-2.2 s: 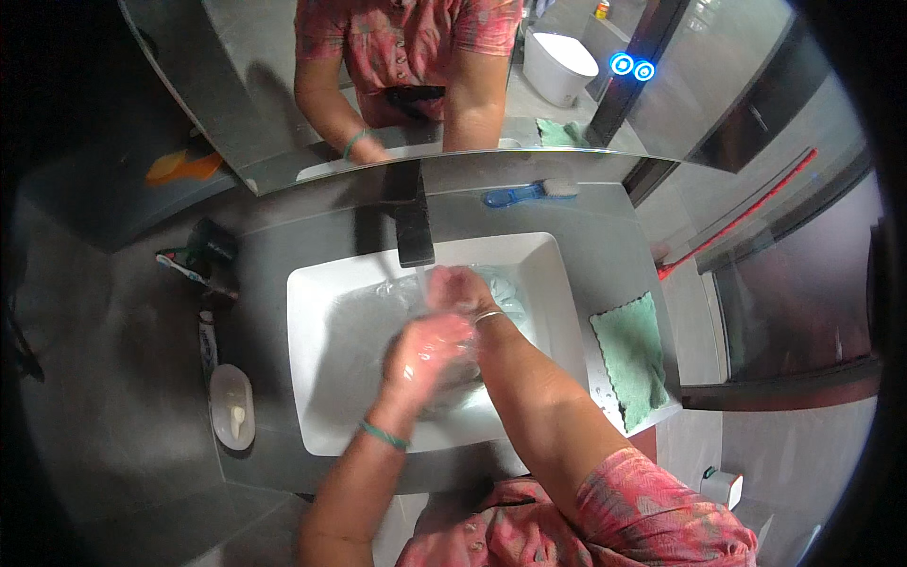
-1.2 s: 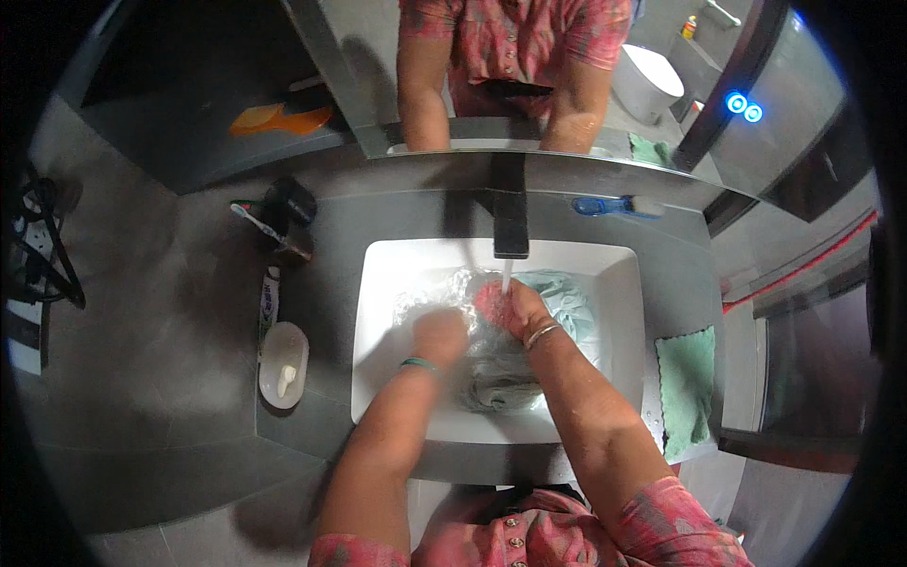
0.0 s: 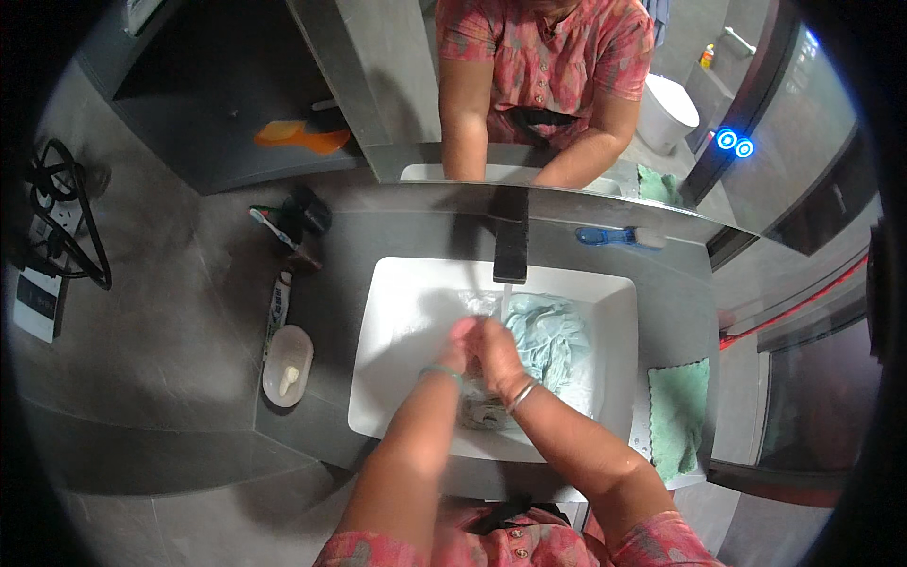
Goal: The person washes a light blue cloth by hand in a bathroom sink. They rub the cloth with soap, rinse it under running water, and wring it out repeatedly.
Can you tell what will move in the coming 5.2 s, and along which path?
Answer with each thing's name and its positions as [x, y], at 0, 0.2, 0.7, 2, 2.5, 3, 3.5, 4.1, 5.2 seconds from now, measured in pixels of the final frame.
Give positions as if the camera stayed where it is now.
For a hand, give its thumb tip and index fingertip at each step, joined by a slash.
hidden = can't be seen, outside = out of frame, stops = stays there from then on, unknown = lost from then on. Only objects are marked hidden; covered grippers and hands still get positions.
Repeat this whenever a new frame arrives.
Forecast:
left hand: [478, 323]/[485, 327] [459, 318]/[465, 330] [464, 297]/[471, 308] [481, 296]/[485, 300] [450, 284]/[457, 285] [447, 294]/[451, 301] [481, 289]/[489, 291] [499, 351]/[480, 330] [564, 380]/[560, 334]
right hand: [474, 321]/[461, 328] [507, 312]/[494, 309] [399, 482]/[372, 462] [465, 348]/[433, 359] [449, 371]/[427, 378] [470, 366]/[461, 369] [494, 331]/[473, 337] [536, 361]/[537, 354] [553, 351]/[523, 335]

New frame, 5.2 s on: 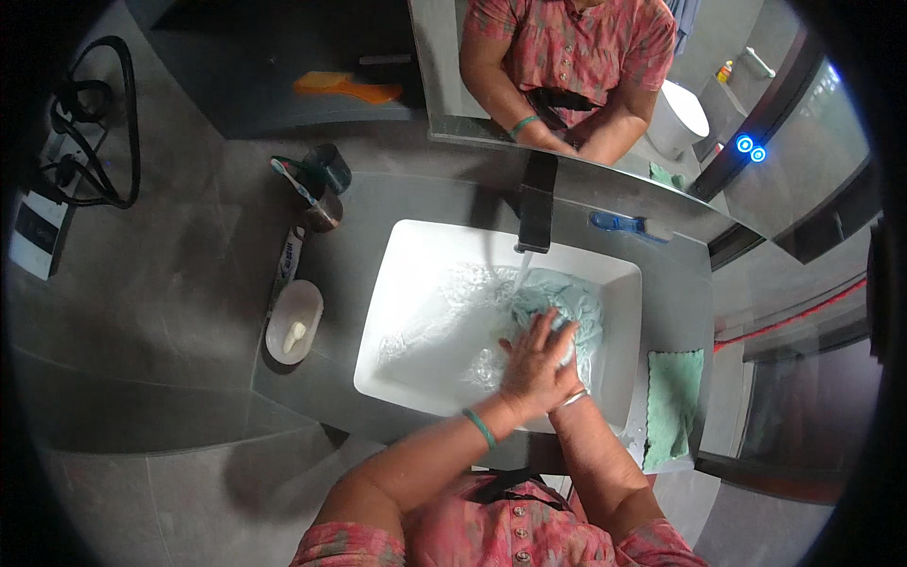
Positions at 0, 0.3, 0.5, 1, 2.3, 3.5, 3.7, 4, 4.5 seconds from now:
light blue cloth: [558, 312] [566, 321] [561, 314] [534, 325] [557, 317] [525, 360] [522, 347] [530, 331] [553, 331]
left hand: [569, 355]/[569, 310] [567, 339]/[548, 300] [558, 320]/[542, 303] [488, 296]/[459, 272] [563, 345]/[562, 313] [516, 301]/[536, 312] [499, 310]/[482, 308] [486, 338]/[471, 293] [580, 392]/[562, 373]
right hand: [558, 327]/[530, 310] [570, 325]/[542, 299] [550, 312]/[517, 308] [540, 343]/[520, 355] [559, 323]/[525, 310] [537, 379]/[526, 368] [560, 345]/[567, 318] [537, 347]/[557, 316] [568, 339]/[532, 323]

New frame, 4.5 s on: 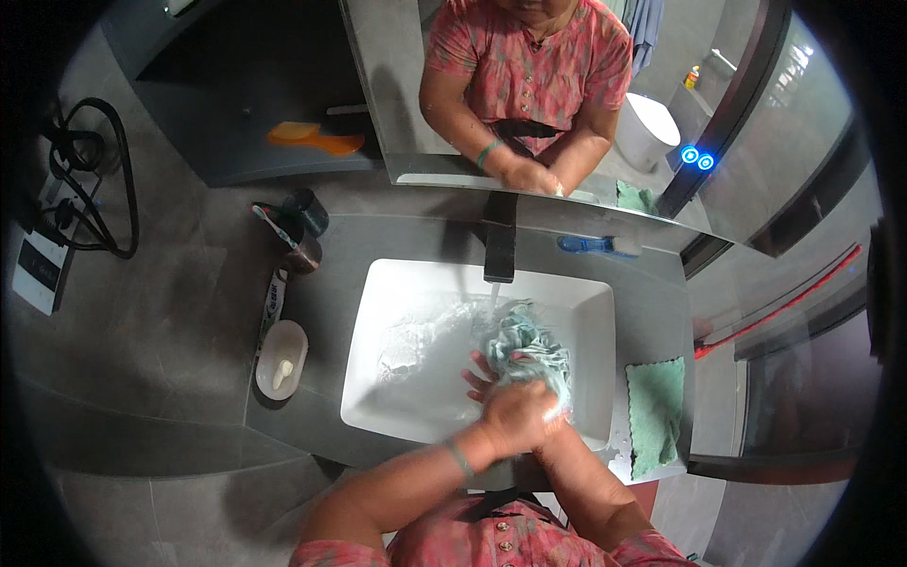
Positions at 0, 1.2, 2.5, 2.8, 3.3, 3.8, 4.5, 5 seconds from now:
light blue cloth: [527, 354] [533, 358] [503, 364] [508, 300] [495, 343] [488, 364] [458, 284] [503, 315]
left hand: [559, 410]/[540, 394] [499, 332]/[499, 339] [489, 357]/[490, 344] [479, 304]/[500, 252] [447, 350]/[447, 328] [463, 352]/[476, 339] [357, 258]/[372, 242] [503, 395]/[479, 297]
right hand: [542, 361]/[506, 349] [509, 356]/[479, 373] [514, 396]/[528, 327] [515, 347]/[517, 302] [536, 350]/[540, 321] [508, 401]/[531, 329] [522, 325]/[526, 306] [524, 314]/[523, 274]

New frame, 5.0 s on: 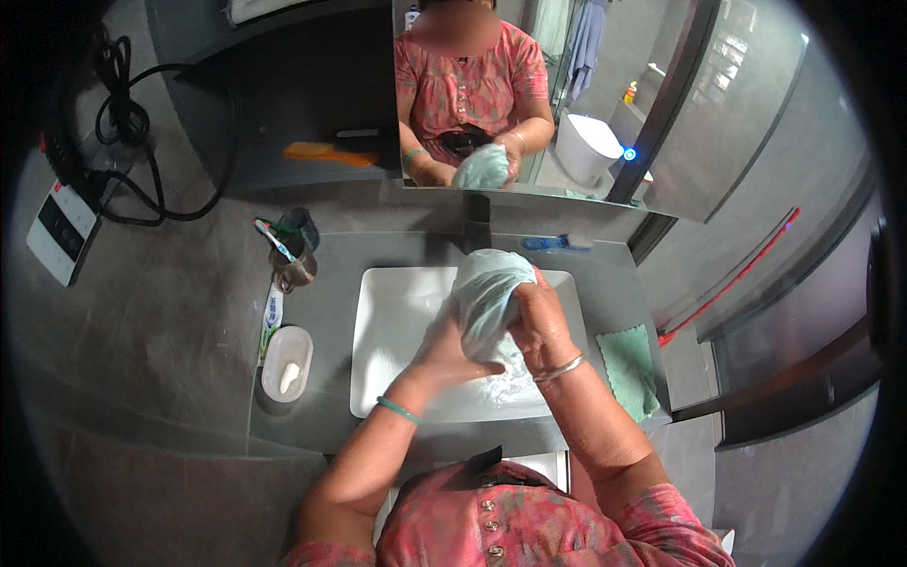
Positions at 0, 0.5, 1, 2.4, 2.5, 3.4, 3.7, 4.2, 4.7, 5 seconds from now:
light blue cloth: [489, 295] [481, 307] [470, 302] [488, 325] [503, 329] [506, 326] [488, 350] [481, 355] [473, 347] [472, 344]
left hand: [498, 364]/[467, 284] [471, 319]/[446, 259] [457, 305]/[440, 235] [487, 325]/[472, 286] [470, 337]/[459, 309] [500, 339]/[491, 338] [487, 320]/[467, 301] [479, 328]/[479, 320] [461, 332]/[459, 323] [462, 326]/[448, 316]
right hand: [508, 288]/[503, 259] [511, 321]/[502, 310] [519, 342]/[518, 328] [489, 341]/[482, 327] [507, 336]/[499, 322] [494, 344]/[498, 331] [492, 344]/[470, 346] [486, 359]/[458, 356] [459, 366]/[459, 354] [458, 367]/[450, 349]

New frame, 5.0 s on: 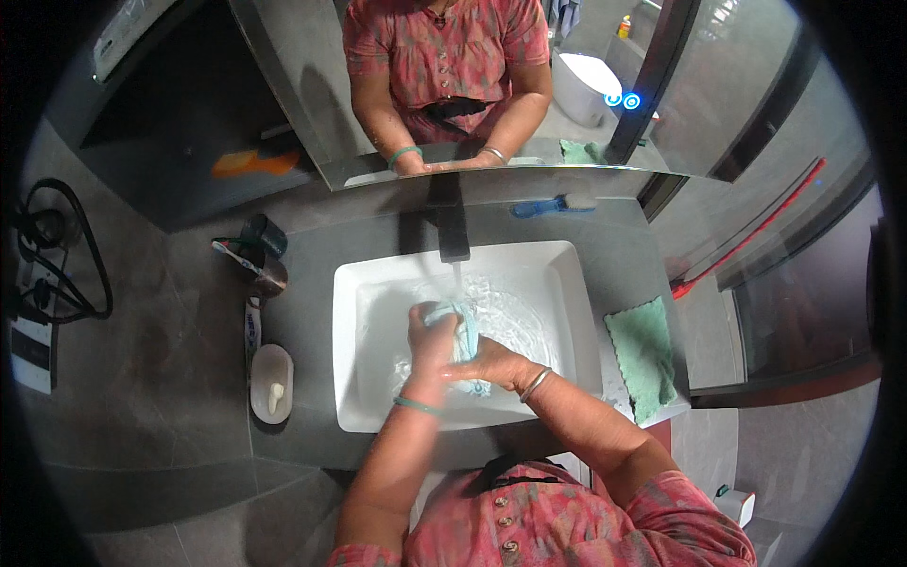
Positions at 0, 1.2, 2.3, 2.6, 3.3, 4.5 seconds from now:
light blue cloth: [462, 337] [456, 337] [459, 343] [464, 344] [461, 357] [471, 369]
left hand: [450, 316]/[436, 305] [454, 323]/[445, 317] [461, 321]/[451, 318] [453, 310]/[442, 311] [463, 314]/[473, 289] [445, 293]/[452, 326]
right hand: [443, 373]/[438, 346] [436, 372]/[450, 342] [438, 377]/[443, 349] [444, 365]/[461, 327] [457, 388]/[446, 371] [468, 376]/[453, 376]

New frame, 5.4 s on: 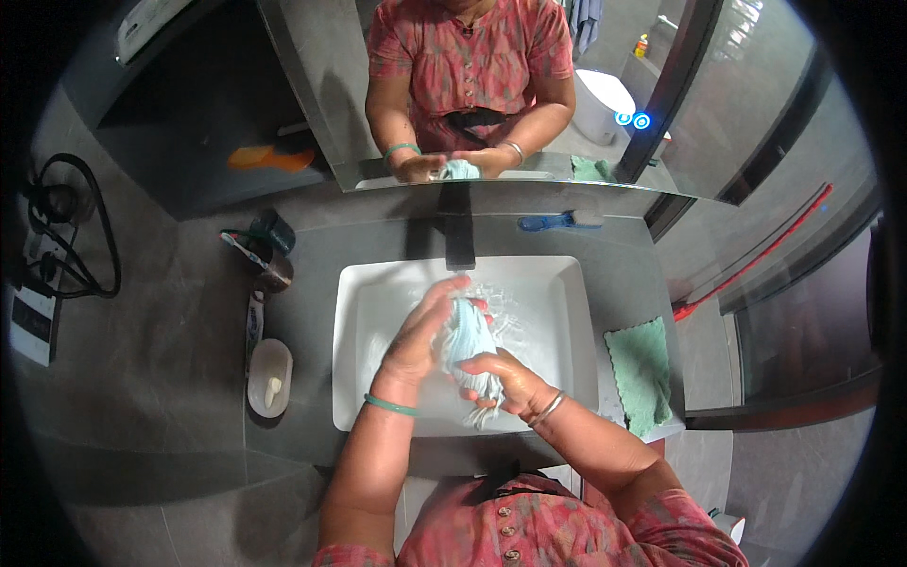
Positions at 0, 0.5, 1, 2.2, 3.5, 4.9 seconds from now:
light blue cloth: [471, 350] [460, 373] [470, 352] [494, 360] [475, 365] [538, 289]
left hand: [450, 298]/[467, 283] [460, 300]/[458, 327] [460, 293]/[461, 319] [496, 328]/[495, 312] [485, 325]/[487, 333] [465, 317]/[498, 325]
right hand: [465, 363]/[451, 359] [458, 382]/[444, 385] [451, 371]/[466, 341] [471, 383]/[464, 360] [459, 388]/[453, 382] [507, 310]/[509, 302]

